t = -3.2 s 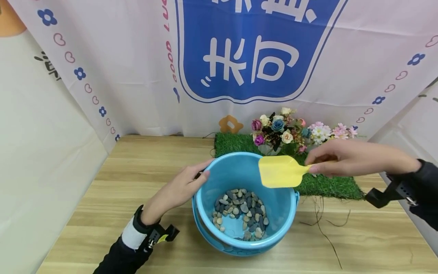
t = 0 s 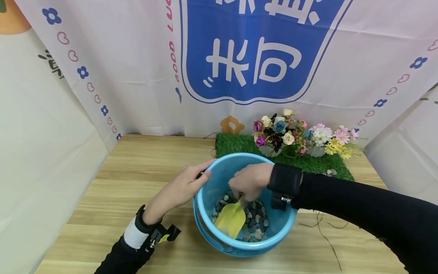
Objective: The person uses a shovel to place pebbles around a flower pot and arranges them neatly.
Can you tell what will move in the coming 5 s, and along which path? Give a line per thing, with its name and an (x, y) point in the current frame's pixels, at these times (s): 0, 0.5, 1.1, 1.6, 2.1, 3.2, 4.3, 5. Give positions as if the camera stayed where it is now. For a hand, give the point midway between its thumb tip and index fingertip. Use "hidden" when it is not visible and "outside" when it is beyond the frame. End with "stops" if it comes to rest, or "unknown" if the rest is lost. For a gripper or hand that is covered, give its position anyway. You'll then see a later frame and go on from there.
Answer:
yellow plastic shovel: (231, 218) (233, 219) (234, 218) (235, 216) (237, 214) (241, 208) (279, 180) (315, 167)
scoopful of pale pebbles: hidden hidden (223, 228) (225, 229) (225, 228) (226, 222) (257, 184) (293, 163)
right hand: (238, 205) (243, 203) (248, 199) (251, 194) (255, 193) (264, 189) (303, 178) (342, 176)

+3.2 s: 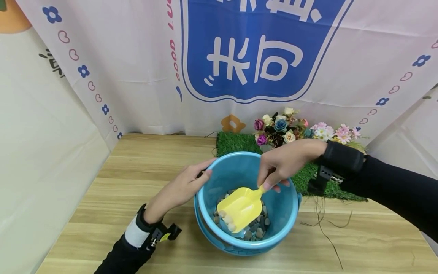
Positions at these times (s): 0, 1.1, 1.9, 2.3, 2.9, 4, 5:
yellow plastic shovel: (242, 207) (280, 179) (317, 166) (326, 174) (331, 183) (324, 184) (322, 180)
scoopful of pale pebbles: (227, 221) (258, 183) (294, 162) (306, 168) (315, 175) (309, 176) (309, 175)
right hand: (265, 188) (305, 177) (343, 175) (349, 188) (347, 198) (333, 197) (325, 188)

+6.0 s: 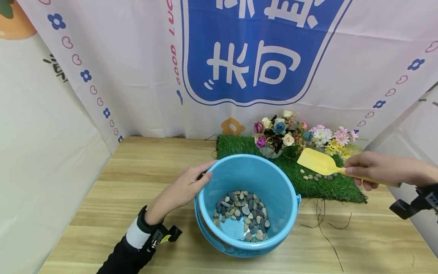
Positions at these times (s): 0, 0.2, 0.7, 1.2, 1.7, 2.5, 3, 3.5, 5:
yellow plastic shovel: (321, 163) (314, 158) (282, 169) (263, 179) (259, 177) (237, 198) (236, 209) (233, 215) (228, 213)
right hand: (340, 176) (333, 170) (304, 173) (283, 181) (276, 176) (248, 190) (245, 195) (240, 201) (241, 201)

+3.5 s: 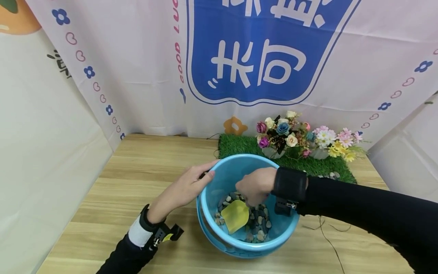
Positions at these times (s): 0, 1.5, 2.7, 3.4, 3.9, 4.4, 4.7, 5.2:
right hand: (242, 201) (243, 201) (245, 198) (242, 206) (242, 204) (250, 195) (252, 197) (252, 193)

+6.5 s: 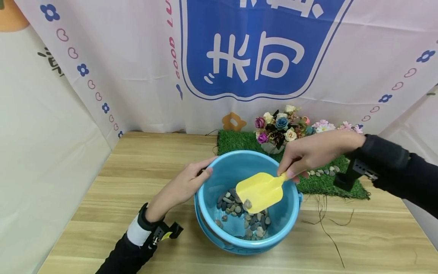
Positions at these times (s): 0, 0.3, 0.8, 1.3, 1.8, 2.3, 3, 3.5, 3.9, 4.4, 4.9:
yellow plastic shovel: (262, 190) (280, 176) (312, 158) (320, 166) (320, 172) (321, 172) (318, 172) (318, 165) (316, 144) (269, 179) (250, 190)
small grey-brown pebble: (248, 204) (263, 186) (294, 161) (303, 166) (303, 171) (305, 171) (299, 172) (299, 172) (299, 172) hidden hidden
right hand: (279, 181) (300, 170) (330, 159) (336, 172) (331, 177) (331, 177) (327, 176) (335, 170) (334, 148) (285, 173) (262, 182)

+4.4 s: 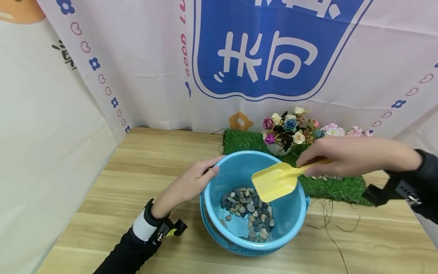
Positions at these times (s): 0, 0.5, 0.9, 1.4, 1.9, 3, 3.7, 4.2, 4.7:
yellow plastic shovel: (278, 180) (257, 191) (250, 199) (243, 208) (241, 211) (236, 215) (238, 214) stops
right hand: (295, 176) (270, 183) (259, 188) (252, 197) (249, 199) (247, 203) (254, 196) (256, 195) (260, 194)

